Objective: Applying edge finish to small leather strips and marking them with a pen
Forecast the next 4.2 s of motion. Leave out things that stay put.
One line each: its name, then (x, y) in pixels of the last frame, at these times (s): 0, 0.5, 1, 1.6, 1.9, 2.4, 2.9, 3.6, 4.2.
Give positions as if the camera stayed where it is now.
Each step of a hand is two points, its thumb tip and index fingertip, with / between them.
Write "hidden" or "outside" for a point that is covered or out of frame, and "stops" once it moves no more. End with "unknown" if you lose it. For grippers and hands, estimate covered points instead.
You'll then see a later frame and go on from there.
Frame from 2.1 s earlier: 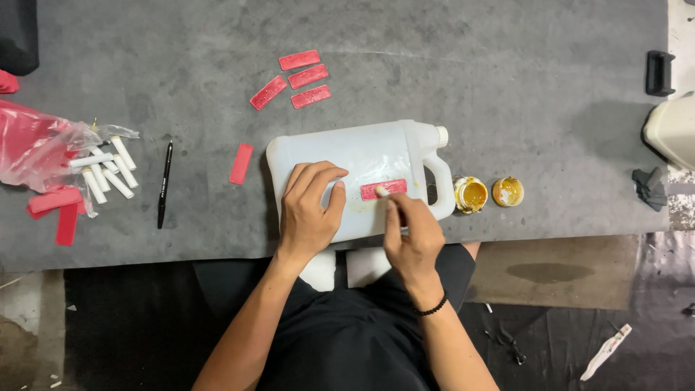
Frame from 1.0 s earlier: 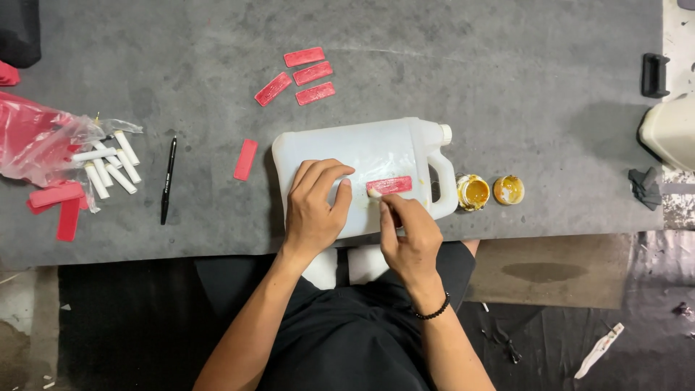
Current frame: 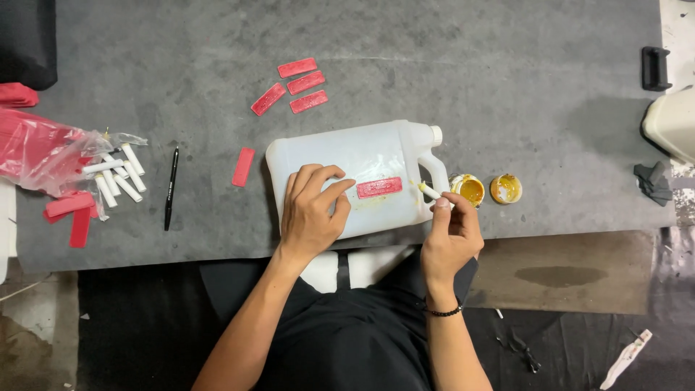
white applicator stick with yellow tip: (431, 192) (436, 203) (438, 193) (434, 187) (438, 184) (437, 178) (431, 173) (433, 179) (427, 190)
red leather strip: (379, 188) (379, 188) (381, 189) (385, 194) (317, 141) (260, 94) (251, 88) (248, 83) (248, 83)
left hand: (339, 191)/(351, 186) (343, 196)/(357, 190) (360, 199)/(361, 195) (370, 202)/(372, 197) (292, 152)/(288, 147) (236, 94)/(235, 88) (226, 86)/(223, 78) (220, 101)/(228, 80) (251, 187)/(244, 170)
right hand: (447, 199)/(445, 195) (450, 207)/(451, 203) (450, 199)/(451, 194) (449, 191)/(451, 186) (453, 190)/(453, 184) (454, 182)/(450, 180) (447, 178)/(444, 176) (448, 184)/(445, 181) (443, 194)/(440, 191)

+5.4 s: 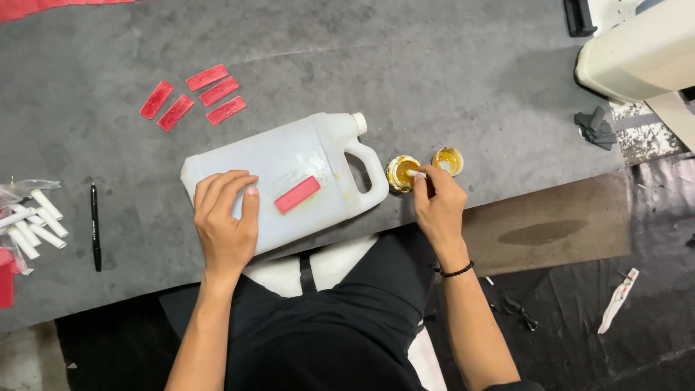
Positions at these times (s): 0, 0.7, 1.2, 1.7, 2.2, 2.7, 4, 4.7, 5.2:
white applicator stick with yellow tip: (416, 174) (426, 181) (495, 186) (300, 197) (296, 197) (272, 202) (300, 198) (307, 179) (321, 185)
right hand: (420, 173)/(419, 168) (434, 183)/(431, 178) (503, 192)/(507, 186) (306, 198)/(303, 190) (302, 199)/(299, 194) (280, 204)/(274, 198) (310, 202)/(305, 197) (316, 179)/(312, 174) (327, 182)/(321, 180)

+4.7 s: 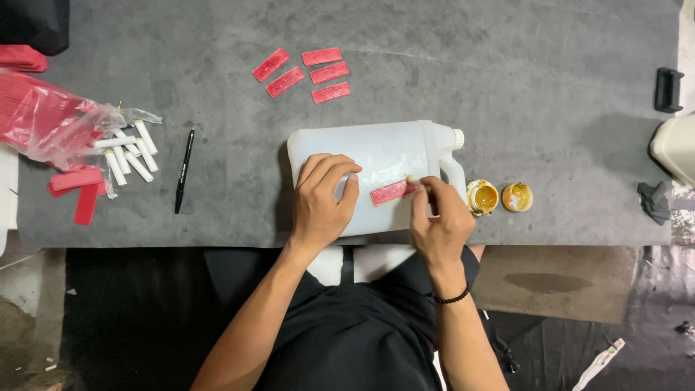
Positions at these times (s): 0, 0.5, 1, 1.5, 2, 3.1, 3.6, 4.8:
white applicator stick with yellow tip: (415, 182) (426, 191) (421, 189) (420, 192) (416, 180) (451, 204) (453, 193) (452, 189)
red leather strip: (392, 192) (392, 192) (392, 192) (392, 192) (392, 192) (392, 192) (396, 196) (337, 139)
left hand: (352, 175)/(358, 172) (352, 174)/(358, 171) (352, 174)/(359, 172) (352, 175)/(359, 171) (352, 174)/(359, 171) (367, 205)/(374, 196) (374, 208)/(380, 202) (312, 151)/(307, 140)
right hand: (424, 184)/(422, 179) (432, 190)/(428, 187) (427, 192)/(423, 189) (429, 196)/(425, 191) (426, 185)/(422, 180) (462, 211)/(461, 204) (463, 201)/(464, 193) (463, 197)/(464, 189)

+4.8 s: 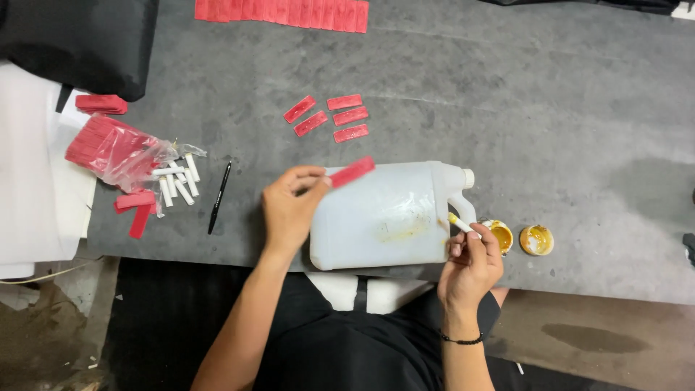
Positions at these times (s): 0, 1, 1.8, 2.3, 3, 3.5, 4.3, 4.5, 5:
white applicator stick with yellow tip: (462, 225) (463, 222) (457, 222) (406, 228) (373, 220) (371, 223) (395, 234) (397, 240) (411, 244)
red leather strip: (351, 173) (315, 143) (314, 149) stops
small pile of red leather strips: (136, 202) (136, 202) (136, 202) (136, 202) (145, 197) (152, 203) (146, 211) (245, 201) (280, 200)
left hand: (327, 183)/(324, 173) (294, 147)/(297, 141) (273, 189)/(280, 188) (199, 233)/(199, 230) (162, 206)/(130, 179) (166, 211)/(140, 187) (156, 216)/(132, 208) (247, 207)/(240, 195) (285, 210)/(271, 184)
right hand: (472, 233)/(474, 225) (473, 229)/(473, 223) (467, 229)/(466, 224) (416, 233)/(418, 227) (384, 227)/(382, 219) (381, 229)/(381, 222) (404, 239)/(406, 233) (406, 246)/(407, 239) (419, 250)/(421, 243)

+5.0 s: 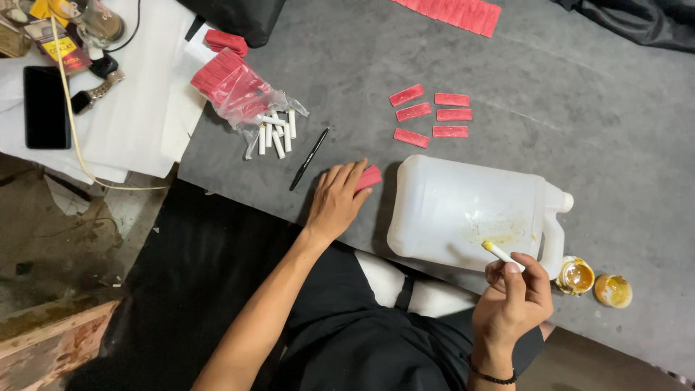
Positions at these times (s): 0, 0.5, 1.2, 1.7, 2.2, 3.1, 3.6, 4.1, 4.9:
white applicator stick with yellow tip: (502, 255) (499, 246) (489, 232) (494, 238) (495, 241) (499, 250) (505, 260) (509, 267) (516, 269)
small stack of red leather strips: hidden hidden hidden hidden hidden (301, 141) (353, 163) (362, 169) (353, 167)
left hand: (369, 190)/(365, 161) (250, 117)/(246, 104) (269, 114)/(252, 105) (260, 118)/(257, 101) (262, 118)/(258, 114) (302, 149)/(293, 136) (357, 178)/(347, 151) (360, 190)/(353, 159) (348, 166)/(352, 162)
right hand: (512, 264)/(513, 258) (509, 253)/(512, 248) (499, 241)/(502, 233) (503, 244)/(507, 240) (506, 252)/(508, 244) (509, 258)/(511, 252) (515, 270)/(517, 264) (518, 276)/(520, 270) (528, 279)/(527, 272)

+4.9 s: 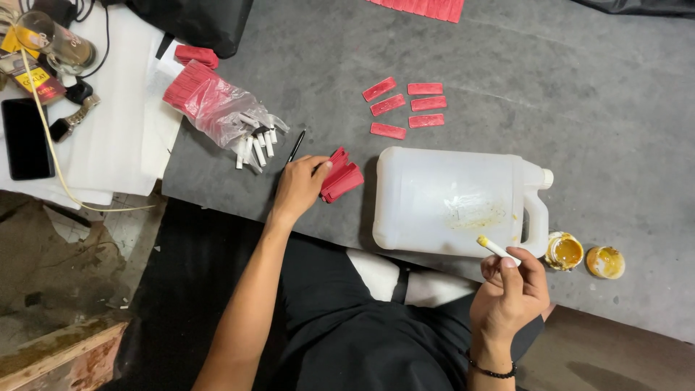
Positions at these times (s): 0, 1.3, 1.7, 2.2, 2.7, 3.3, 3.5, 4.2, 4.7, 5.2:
white applicator stick with yellow tip: (497, 250) (532, 266) (539, 268) (540, 265) (543, 267) (542, 267) (577, 273) (586, 258) (604, 268) (677, 294)
small stack of red leather strips: (329, 165) (461, 171) stops
red leather strip: hidden (462, 184) (467, 184) (461, 177) (451, 171) (470, 211) stops
left hand: (326, 164)/(330, 160) (463, 192)/(467, 160) (464, 182)/(470, 174) (461, 182)/(463, 175) (462, 185)/(455, 161) (477, 224)/(487, 197) (477, 225)/(476, 195) (459, 213)/(462, 203) (457, 213)/(460, 205) (460, 219)/(466, 209)
right hand: (509, 258)/(509, 252) (543, 276)/(544, 267) (550, 277)/(549, 269) (552, 276)/(550, 268) (554, 276)/(552, 268) (551, 277)/(557, 268) (583, 280)/(591, 274) (592, 257)/(592, 254) (616, 268)/(613, 268) outside

